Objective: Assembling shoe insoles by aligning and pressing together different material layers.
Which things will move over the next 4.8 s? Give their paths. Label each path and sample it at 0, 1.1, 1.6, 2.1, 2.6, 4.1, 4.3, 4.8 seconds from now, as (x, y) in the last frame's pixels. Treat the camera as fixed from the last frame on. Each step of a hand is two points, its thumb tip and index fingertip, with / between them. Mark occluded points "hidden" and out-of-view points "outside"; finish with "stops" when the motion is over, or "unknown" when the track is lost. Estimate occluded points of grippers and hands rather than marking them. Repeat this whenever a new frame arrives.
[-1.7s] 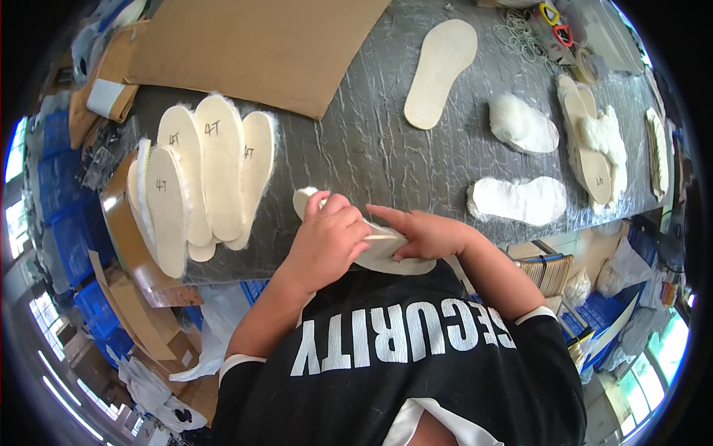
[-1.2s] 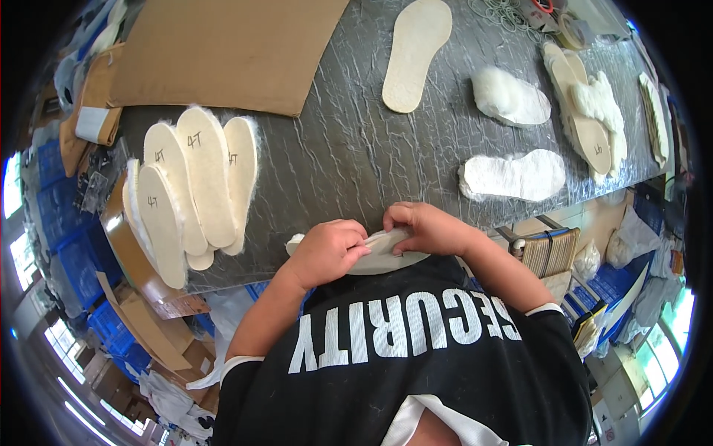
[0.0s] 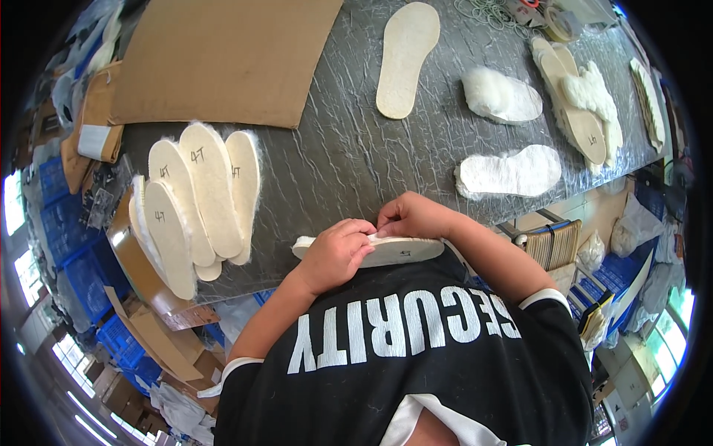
cream insole with white fur layer: (377, 250) (376, 204) (368, 223) (378, 222) (367, 225) (367, 228) (363, 227) (361, 224)
left hand: (369, 251)/(367, 246) (364, 244)/(362, 202) (346, 248)/(337, 218) (355, 234)/(358, 232) (351, 237)/(351, 214) (340, 241)/(327, 232) (332, 229)/(319, 222) (329, 220)/(318, 214)
right hand: (380, 237)/(382, 235) (411, 172)/(425, 127) (399, 217)/(400, 202) (394, 212)/(396, 198) (369, 220)/(363, 212) (393, 236)/(384, 197) (396, 235)/(382, 205) (395, 243)/(375, 226)

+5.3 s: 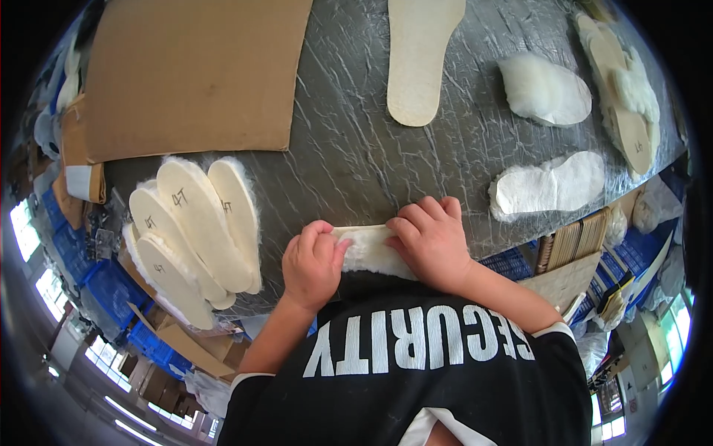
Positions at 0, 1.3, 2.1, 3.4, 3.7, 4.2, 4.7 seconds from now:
cream insole with white fur layer: (372, 249) (379, 250) (378, 261) (390, 263) (393, 275) (396, 293) (392, 298)
left hand: (344, 244)/(331, 242) (341, 251)/(330, 249) (351, 262)/(335, 262) (352, 275)/(343, 261) (352, 276)/(347, 275) (373, 291)/(366, 290) (373, 290)/(368, 295)
right hand: (395, 247)/(392, 230) (407, 259)/(410, 226) (408, 263)/(406, 249) (417, 266)/(410, 252) (422, 275)/(409, 263) (406, 305)/(401, 280) (397, 312)/(411, 282)

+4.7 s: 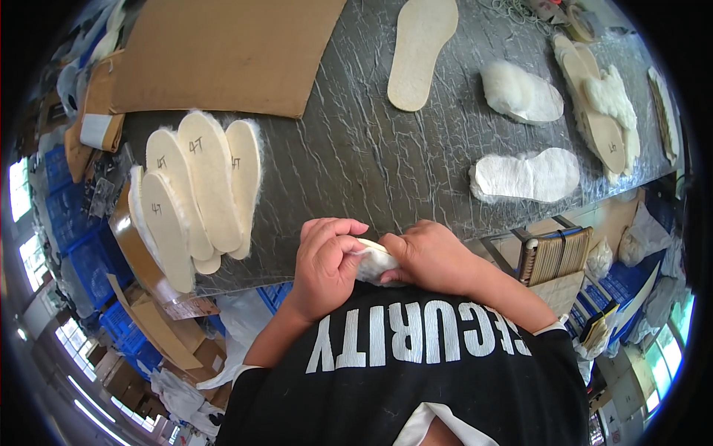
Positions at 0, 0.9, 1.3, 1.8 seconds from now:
cream insole with white fur layer: (377, 263) (374, 259) (389, 265) (402, 270)
left hand: (360, 250)/(355, 250) (367, 260)/(360, 224) (375, 284)/(366, 254) (383, 263)/(378, 267)
right hand: (381, 282)/(396, 253) (387, 266)/(396, 254) (410, 266)/(399, 248) (413, 276)/(401, 255)

